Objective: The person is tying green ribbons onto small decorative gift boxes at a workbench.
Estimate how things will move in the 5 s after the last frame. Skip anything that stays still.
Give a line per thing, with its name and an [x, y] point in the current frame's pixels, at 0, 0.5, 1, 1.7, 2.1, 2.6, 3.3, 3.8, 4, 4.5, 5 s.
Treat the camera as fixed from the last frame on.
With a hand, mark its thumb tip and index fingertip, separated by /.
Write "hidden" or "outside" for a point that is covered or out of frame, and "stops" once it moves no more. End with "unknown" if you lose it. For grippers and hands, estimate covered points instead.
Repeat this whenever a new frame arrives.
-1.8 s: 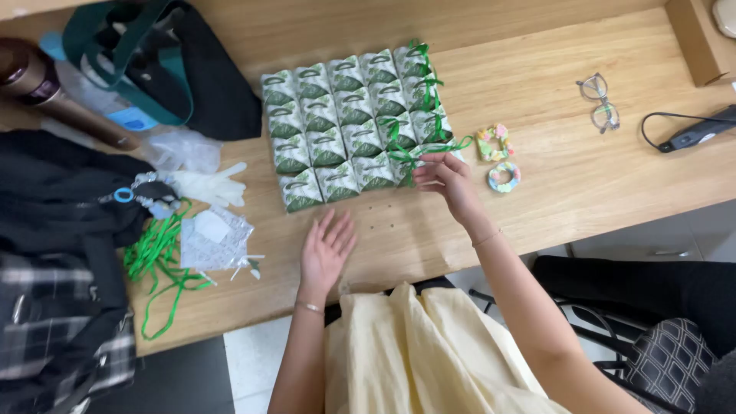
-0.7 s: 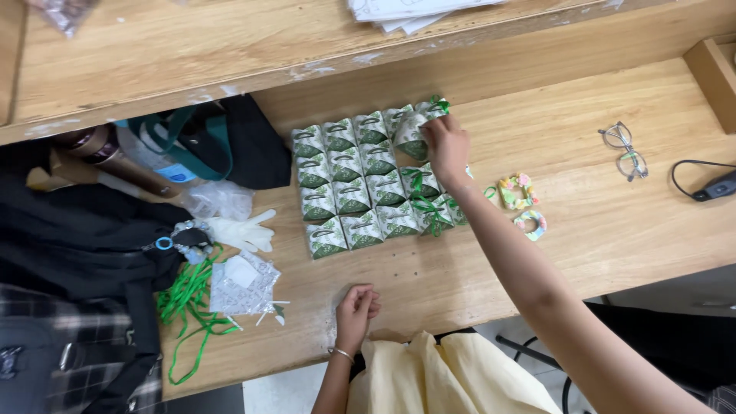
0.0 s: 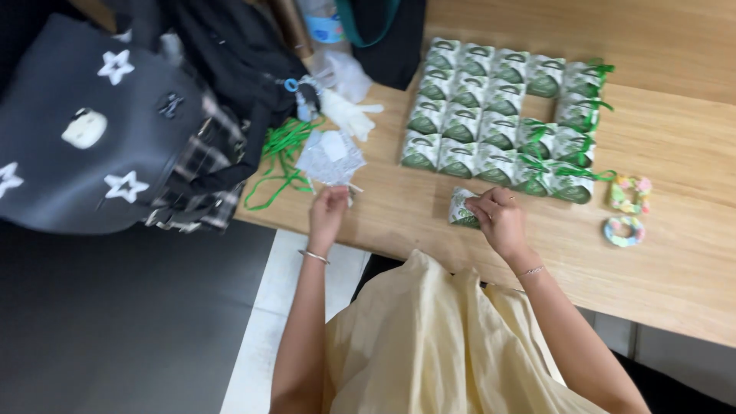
green ribbon: [263, 191] [269, 183] [275, 184] [489, 211] [517, 235] [640, 241] [514, 204] [513, 206] [500, 208] [470, 198] [481, 189]
left hand: [346, 195]/[347, 192] [286, 195]/[272, 184] [291, 199]/[274, 194] [473, 225]/[475, 218] [496, 262]/[490, 258] [460, 217]/[467, 193] [467, 207]/[465, 206] [466, 201]/[466, 194] [466, 198]/[469, 187] [455, 184]/[450, 184] [468, 141]/[470, 145]
right hand: [471, 207]/[469, 202] [464, 209]/[459, 195] [473, 230]/[468, 220] [488, 219]/[477, 218] [551, 202]/[543, 193] [700, 212]/[697, 211] [476, 207]/[476, 210] [473, 205]/[470, 201] [471, 207]/[470, 198] [488, 207]/[487, 207] [531, 189]/[521, 181]

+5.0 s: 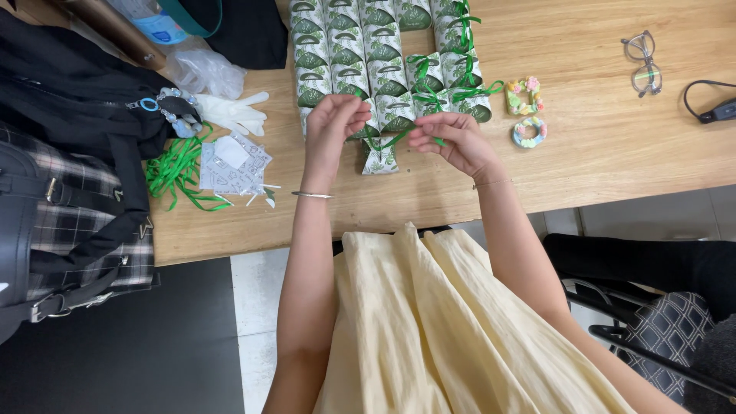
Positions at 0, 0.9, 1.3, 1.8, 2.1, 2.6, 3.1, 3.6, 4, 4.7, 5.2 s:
green and white gift box: [379, 156] [394, 157] stops
green ribbon: [389, 141] [398, 122] [398, 137] [401, 134] [399, 134] [392, 143] [396, 146] [397, 131] [393, 149] [394, 151] [399, 152]
left hand: [351, 101]/[355, 104] [400, 119]/[396, 103] [398, 121]/[393, 116] [398, 126]/[393, 122] [399, 127]/[394, 124] [394, 133]/[384, 126] [389, 136]/[385, 131] [349, 125]/[341, 124] [318, 148]/[310, 150] [335, 150]/[309, 140] [394, 159]/[392, 155]
right hand: [431, 126]/[419, 121] [402, 116]/[401, 107] [399, 122]/[398, 120] [403, 116]/[404, 123] [404, 113]/[407, 101] [396, 138]/[395, 135] [399, 155]/[393, 137] [455, 114]/[453, 115] [479, 138]/[475, 138] [454, 139]/[468, 123] [398, 165]/[405, 161]

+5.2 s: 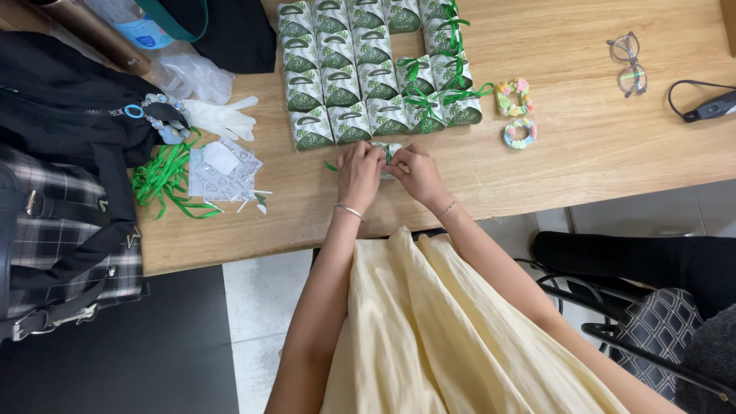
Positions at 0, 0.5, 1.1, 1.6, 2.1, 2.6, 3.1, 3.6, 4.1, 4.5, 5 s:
green and white gift box: [388, 160] [384, 156] [390, 164] [390, 170] [389, 174] [392, 175] [392, 180] [391, 185] [392, 185] [398, 185] [400, 186]
green ribbon: [388, 156] [387, 153] [395, 158] [393, 150] [393, 155] [392, 155] [389, 158] [401, 179] [402, 175] stops
left hand: [384, 163]/[381, 159] [386, 167]/[379, 162] [382, 156]/[377, 166] [385, 157]/[385, 149] [389, 158]/[389, 152] [393, 159]/[384, 152] [389, 165]/[382, 143] [388, 170]/[391, 154] [391, 166]/[388, 165] [396, 172]/[392, 169] [398, 171]/[399, 167]
right hand: [388, 169]/[394, 165] [396, 162]/[400, 158] [410, 154]/[412, 160] [405, 151]/[394, 148] [399, 154]/[395, 153] [400, 158]/[399, 150] [395, 164]/[391, 161] [394, 164]/[392, 163] [398, 157]/[401, 160] stops

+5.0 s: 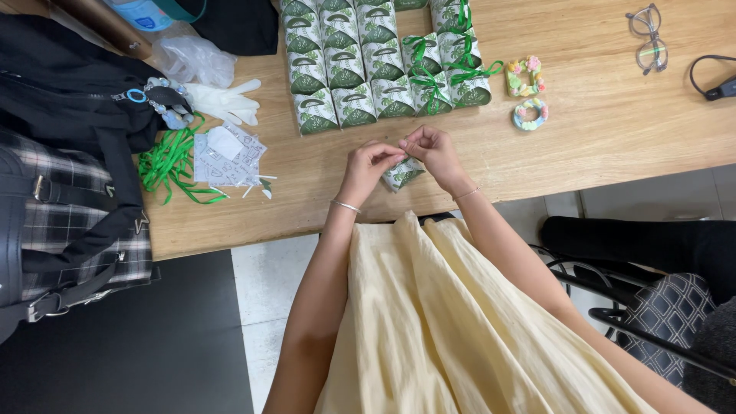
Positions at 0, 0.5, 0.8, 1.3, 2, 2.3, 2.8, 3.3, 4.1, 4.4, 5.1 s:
left hand: [401, 159]/[402, 154] [400, 158]/[395, 152] [389, 147]/[395, 150] [397, 161]/[398, 151] [398, 157]/[397, 153] [397, 158]/[399, 153] [397, 157]/[398, 151] [396, 154]/[399, 148] [397, 147]/[388, 143] [392, 149]/[389, 144] [389, 156]/[384, 147]
right hand: [404, 143]/[408, 144] [403, 145]/[406, 144] [404, 144]/[408, 141] [402, 147]/[406, 145] [403, 146]/[406, 144] [404, 146]/[404, 146] [408, 149]/[401, 147] [406, 154]/[405, 145] [404, 154]/[407, 151] [407, 152]/[406, 148] [422, 145]/[423, 142]

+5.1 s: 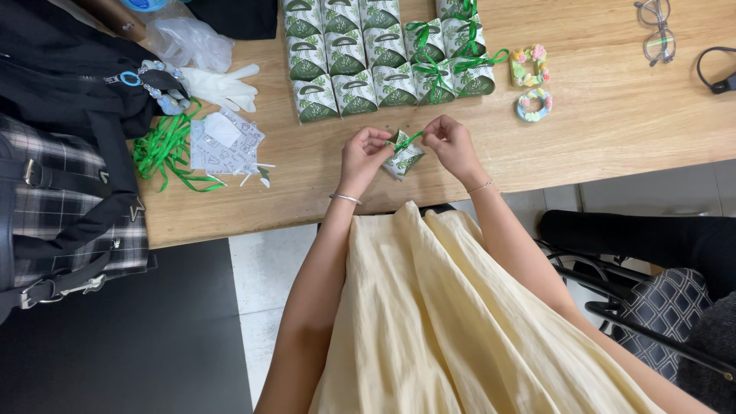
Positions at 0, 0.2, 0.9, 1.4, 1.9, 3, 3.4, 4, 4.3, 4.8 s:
green and white gift box: [403, 155] [403, 154] [397, 154] [398, 157] outside [421, 16] stops
green and white gift box: outside outside outside outside outside outside outside [396, 105] [385, 147] [368, 148]
green ribbon: [403, 144] [403, 145] [400, 141] [397, 149] outside outside stops
left hand: [393, 147]/[388, 137] [390, 155]/[385, 146] [366, 145]/[358, 139] [355, 174]/[354, 171] [356, 175]/[355, 175] [359, 171]/[357, 170] [359, 174]/[356, 173] [344, 181]/[346, 177] [294, 189]/[273, 173] [209, 204]/[180, 192]
right hand: [427, 136]/[427, 133] [428, 134]/[428, 132] [422, 136]/[425, 126] [410, 151]/[407, 147] outside outside outside [406, 100]/[406, 96] [394, 146]/[390, 141] [372, 156]/[368, 138]

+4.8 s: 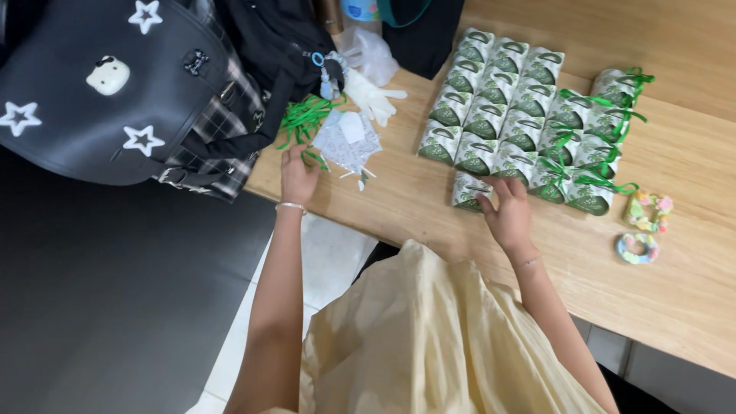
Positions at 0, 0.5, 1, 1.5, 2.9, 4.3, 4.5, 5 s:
green and white gift box: [471, 192] [474, 187] [474, 187] [474, 187] [485, 193] [488, 208] stops
green ribbon: [311, 156] [315, 157] [325, 153] hidden [472, 237] [473, 234] [474, 233] [480, 233]
left hand: [317, 166]/[304, 145] [309, 142]/[304, 147] [328, 143]/[320, 135] [462, 232]/[473, 220] [482, 205]/[491, 190] [482, 203]/[486, 195] [484, 206]/[488, 202] [485, 201]/[480, 196]
right hand: [477, 199]/[483, 182] [496, 226]/[494, 219] [488, 222]/[485, 215] [465, 224]/[462, 171] [497, 210]/[494, 212] [492, 213]/[491, 208] stops

